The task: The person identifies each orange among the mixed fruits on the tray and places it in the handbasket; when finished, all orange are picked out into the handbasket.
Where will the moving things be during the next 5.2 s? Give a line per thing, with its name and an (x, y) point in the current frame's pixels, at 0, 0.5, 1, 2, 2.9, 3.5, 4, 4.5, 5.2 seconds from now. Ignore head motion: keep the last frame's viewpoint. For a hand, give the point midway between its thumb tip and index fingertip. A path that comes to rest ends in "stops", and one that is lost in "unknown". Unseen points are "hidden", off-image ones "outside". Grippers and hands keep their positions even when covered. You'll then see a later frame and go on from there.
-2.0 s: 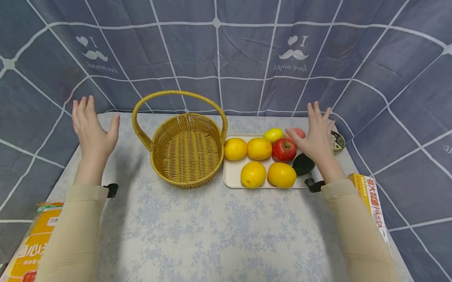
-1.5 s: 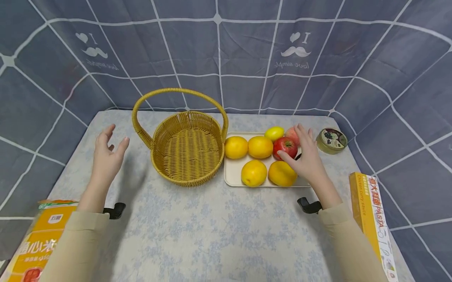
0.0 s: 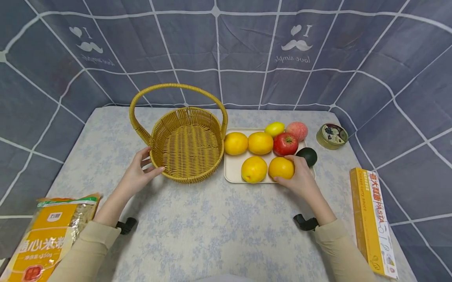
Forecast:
orange: (282, 169) (282, 169) (283, 162) (182, 159) (175, 166) stops
right hand: (279, 167) (280, 167) (281, 159) (177, 156) (171, 163) (182, 156) (232, 154) (256, 160) (253, 168)

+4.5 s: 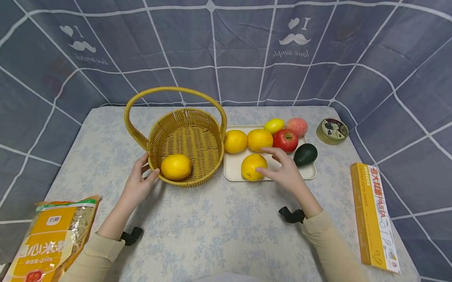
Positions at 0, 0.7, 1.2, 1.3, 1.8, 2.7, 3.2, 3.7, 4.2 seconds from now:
orange: (254, 168) (254, 168) (254, 168) (254, 168) (254, 167) (207, 151) (202, 158) stops
right hand: (256, 159) (253, 167) (252, 166) (252, 166) (252, 165) (204, 149) (196, 158) (196, 162) (212, 154)

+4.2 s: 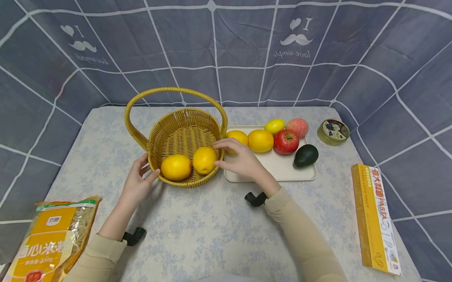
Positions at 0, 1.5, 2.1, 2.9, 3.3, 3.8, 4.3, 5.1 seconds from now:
orange: (261, 141) (260, 141) (259, 141) (258, 140) (224, 141) (177, 130) (172, 132) (172, 142)
right hand: (212, 155) (254, 135) (254, 140) (255, 139) (222, 136) (174, 124) (166, 126) (162, 131)

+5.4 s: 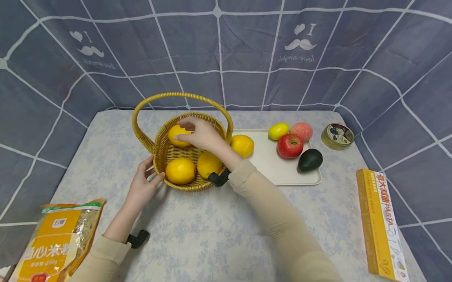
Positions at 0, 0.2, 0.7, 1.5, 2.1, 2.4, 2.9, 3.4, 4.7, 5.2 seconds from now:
orange: (242, 146) (242, 146) (242, 146) (242, 146) (241, 147) (241, 146) (242, 148) (246, 149) (196, 143) (198, 136)
right hand: (174, 131) (193, 140) (235, 155) (244, 143) (239, 140) (238, 141) (238, 145) (243, 145) (192, 139) (194, 133)

